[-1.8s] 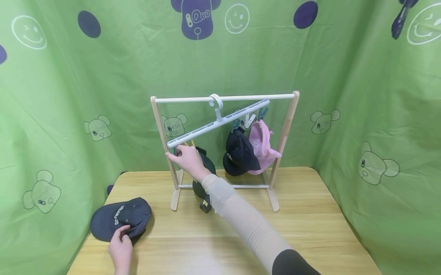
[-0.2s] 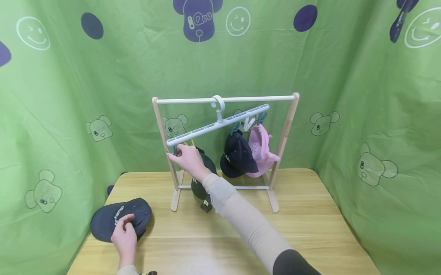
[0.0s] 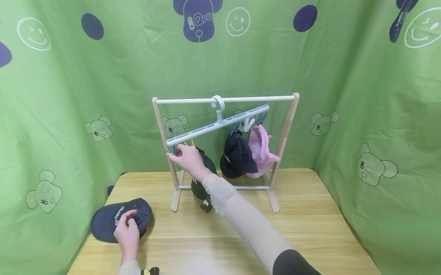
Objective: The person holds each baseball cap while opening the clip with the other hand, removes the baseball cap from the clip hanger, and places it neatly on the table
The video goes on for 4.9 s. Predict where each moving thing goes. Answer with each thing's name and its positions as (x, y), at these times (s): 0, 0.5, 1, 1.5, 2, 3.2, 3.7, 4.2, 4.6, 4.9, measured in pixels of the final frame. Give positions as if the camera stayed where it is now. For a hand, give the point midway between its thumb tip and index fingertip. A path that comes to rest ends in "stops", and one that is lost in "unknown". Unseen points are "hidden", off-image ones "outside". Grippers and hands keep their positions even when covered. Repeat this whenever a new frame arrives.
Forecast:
left hand: (144, 214) (150, 203) (154, 197) (157, 193) (161, 188) (181, 178) (186, 173) (187, 173) stops
right hand: (184, 156) (184, 156) (185, 151) (186, 150) (188, 149) (198, 137) (198, 132) (197, 130) (196, 133) (196, 135)

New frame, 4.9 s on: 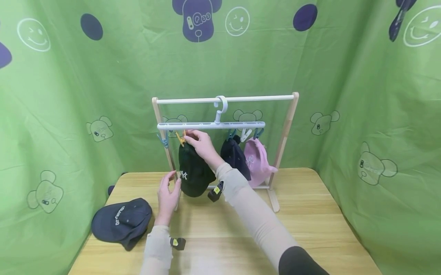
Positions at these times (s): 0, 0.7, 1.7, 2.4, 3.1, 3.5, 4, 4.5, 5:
dark green baseball cap: (195, 170) (195, 170) (196, 178) (197, 178) (196, 180) stops
left hand: (190, 174) (194, 173) (197, 164) (195, 166) (195, 167) (196, 169) stops
right hand: (196, 135) (196, 139) (196, 140) (196, 140) (195, 142) (191, 143) stops

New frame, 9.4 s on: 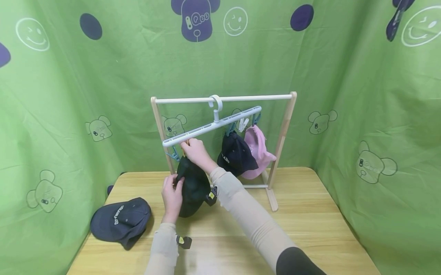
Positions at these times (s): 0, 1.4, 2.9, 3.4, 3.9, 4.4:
dark green baseball cap: (192, 189) (189, 190) (183, 192) (178, 192) (173, 193) (169, 195)
left hand: (193, 177) (191, 177) (187, 179) (182, 178) (178, 179) (174, 181)

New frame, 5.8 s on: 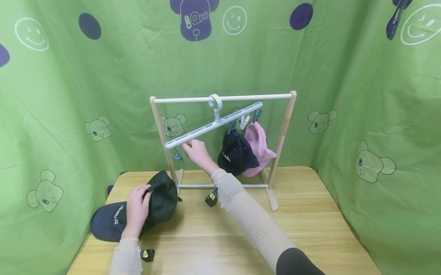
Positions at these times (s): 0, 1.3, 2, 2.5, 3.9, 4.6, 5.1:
dark green baseball cap: (159, 200) (157, 209) (159, 213) (159, 217) (155, 222) (155, 222) hidden
left hand: (163, 187) (164, 193) (169, 197) (172, 200) (178, 206) (180, 207) unknown

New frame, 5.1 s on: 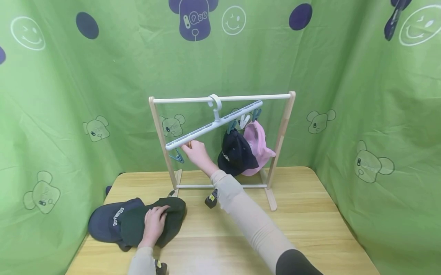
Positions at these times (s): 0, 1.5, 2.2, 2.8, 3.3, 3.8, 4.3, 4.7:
right hand: (196, 148) (191, 148) (191, 148) (194, 147) (200, 146) (211, 142) (224, 136) (231, 134)

